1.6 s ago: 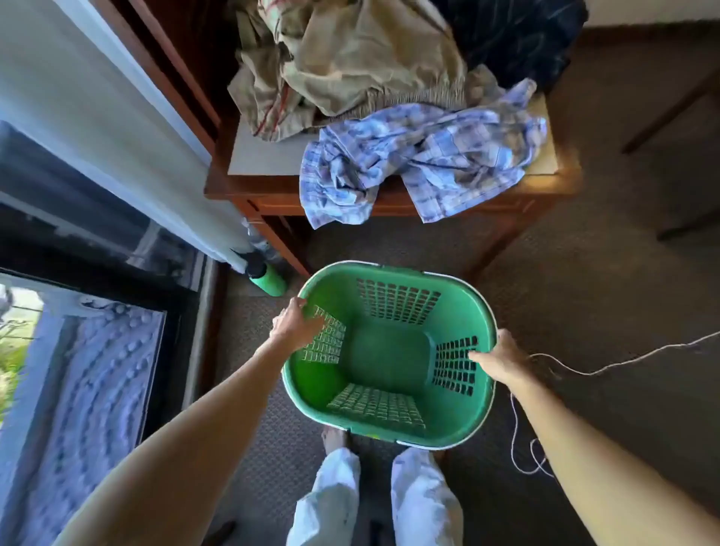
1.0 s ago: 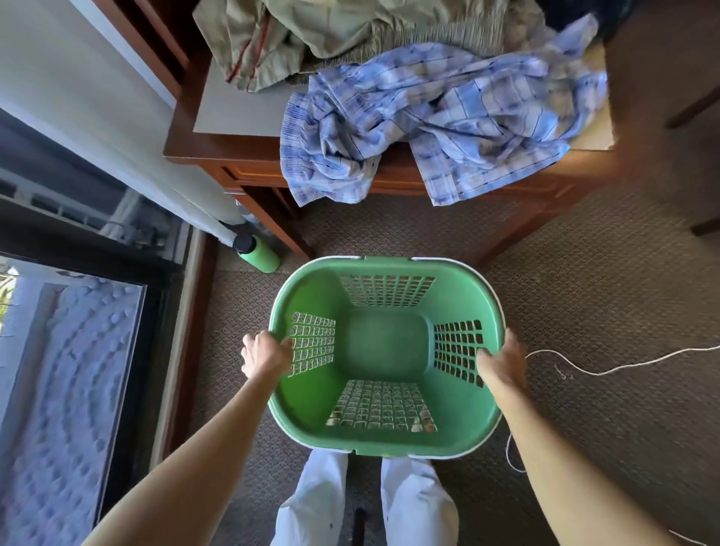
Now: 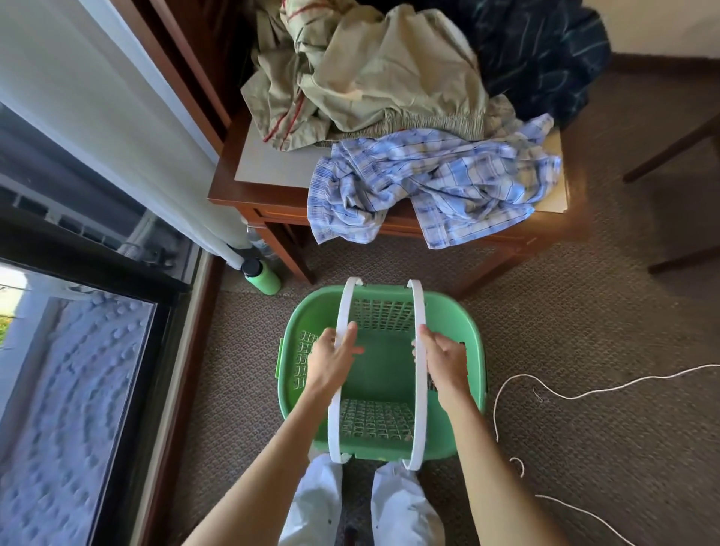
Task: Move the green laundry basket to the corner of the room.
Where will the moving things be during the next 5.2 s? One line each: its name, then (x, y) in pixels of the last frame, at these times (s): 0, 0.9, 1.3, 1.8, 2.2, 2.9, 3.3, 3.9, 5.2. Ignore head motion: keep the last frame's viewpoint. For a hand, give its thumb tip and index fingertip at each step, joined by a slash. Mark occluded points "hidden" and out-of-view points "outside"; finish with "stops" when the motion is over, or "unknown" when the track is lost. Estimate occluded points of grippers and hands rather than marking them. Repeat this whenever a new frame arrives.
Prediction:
green laundry basket: (380, 371) (439, 444) (608, 487) outside outside outside outside outside outside
left hand: (354, 323)/(353, 339) (424, 354)/(420, 395) (585, 381)/(576, 425) outside outside outside outside outside outside
right hand: (422, 327)/(412, 347) (527, 381)/(502, 428) (709, 414)/(663, 460) outside outside outside outside outside outside

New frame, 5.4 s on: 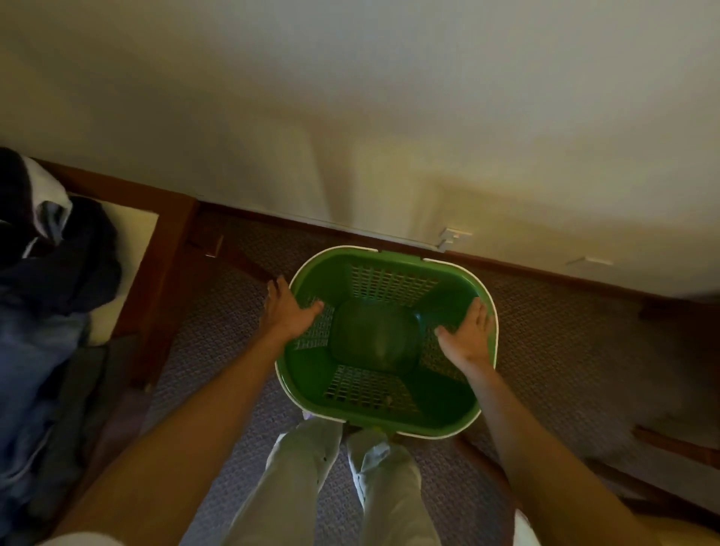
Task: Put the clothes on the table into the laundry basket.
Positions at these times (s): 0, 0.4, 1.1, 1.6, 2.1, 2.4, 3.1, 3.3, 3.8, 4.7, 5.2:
left hand: (322, 303)/(278, 276) (238, 378)/(186, 336) outside outside outside outside outside outside outside outside outside
right hand: (436, 330)/(480, 300) (282, 348)/(314, 285) outside outside outside outside outside outside outside outside outside

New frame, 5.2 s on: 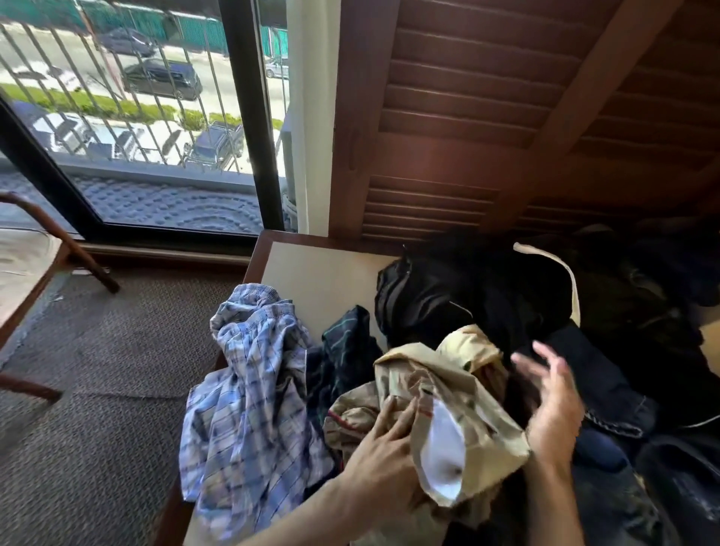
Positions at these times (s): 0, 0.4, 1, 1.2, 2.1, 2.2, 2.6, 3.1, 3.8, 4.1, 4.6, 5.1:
khaki garment with red stripes: (433, 428) (416, 442) (403, 427) (404, 424) (464, 442) (517, 460) outside outside outside outside outside hidden
light blue plaid shorts: (250, 411) (250, 411) (257, 403) (261, 399) (313, 399) (347, 398) (587, 510) outside outside outside outside hidden
dark green plaid pants: (343, 355) (343, 355) (343, 355) (343, 355) (343, 355) (343, 355) (343, 355) (343, 355) (343, 355) (343, 355) (343, 355) (377, 498)
left hand: (426, 486)/(437, 432) (383, 444)/(384, 399) (286, 386)/(247, 348) (307, 405)/(287, 368) (396, 408)/(374, 380) (457, 426)/(432, 387) outside outside outside outside outside (396, 477)/(388, 431)
right hand: (554, 356)/(528, 343) (419, 430)/(438, 394) (378, 449)/(409, 392) (364, 442)/(400, 371) (464, 424)/(503, 406) (538, 446)/(582, 448) outside outside outside outside outside (433, 467)/(458, 430)

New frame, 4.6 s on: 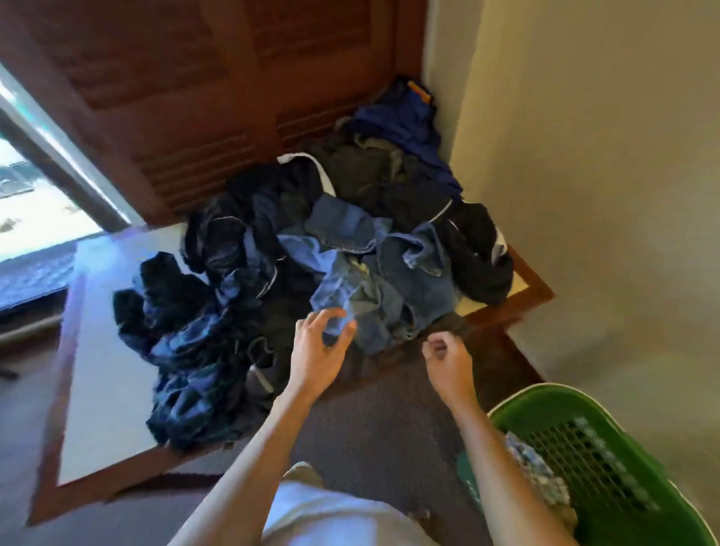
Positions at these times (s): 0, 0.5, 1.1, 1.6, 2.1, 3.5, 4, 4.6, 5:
dark green plaid pants: (180, 349) (179, 363) (125, 347) (130, 338) (130, 338) (130, 338) (98, 383) (98, 360) (109, 311)
black garment with white piping: (231, 248) (231, 248) (231, 248) (219, 252) (237, 264) (204, 312) (192, 317) (178, 313) (208, 261)
left hand: (351, 322)/(347, 316) (205, 349)/(195, 324) (128, 317)/(123, 304) (160, 283)/(138, 258) (229, 259)/(238, 261) (184, 317)/(187, 305) (136, 337)/(131, 325) (110, 305)/(110, 317) (120, 209)/(126, 229)
right hand: (425, 348)/(427, 347) (203, 321)/(233, 295) (161, 357)/(169, 356) (229, 292)/(231, 282) (253, 252)/(239, 241) (178, 342)/(194, 303) (142, 357)/(168, 326) (146, 306)/(173, 307) (179, 222)/(214, 230)

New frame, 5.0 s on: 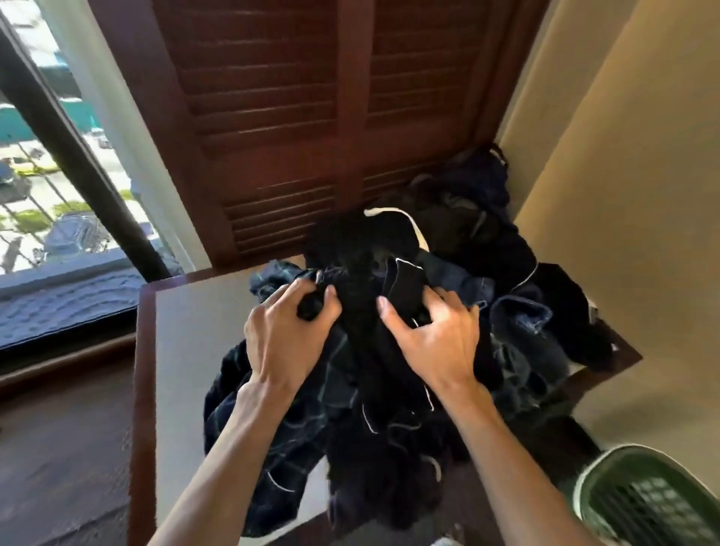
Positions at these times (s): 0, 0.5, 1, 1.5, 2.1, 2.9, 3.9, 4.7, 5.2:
dark green plaid pants: (281, 394) (613, 441) outside outside outside (640, 509) outside outside outside
black garment with white piping: (394, 338) outside outside outside outside outside (618, 519) (625, 543) (625, 543)
left hand: (330, 286)/(322, 305) outside outside outside outside (632, 507)/(621, 495) (670, 500)/(671, 495) outside (719, 508)/(705, 482)
right hand: (384, 299)/(404, 305) outside outside outside outside outside outside outside outside/(719, 508)

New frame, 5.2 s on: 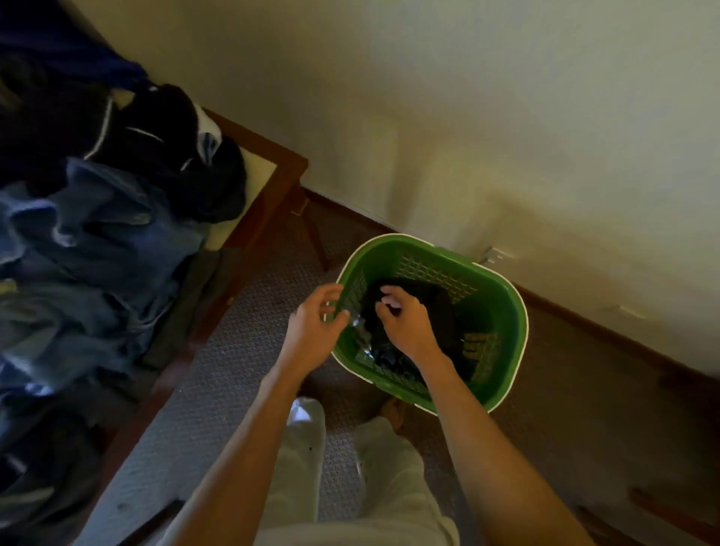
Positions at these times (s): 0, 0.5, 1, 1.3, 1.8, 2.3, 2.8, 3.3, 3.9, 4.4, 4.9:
left hand: (348, 310)/(344, 286) (16, 397)/(4, 379) outside outside outside outside outside outside outside outside outside
right hand: (379, 305)/(383, 290) (55, 359)/(60, 342) outside outside outside outside outside outside outside outside outside

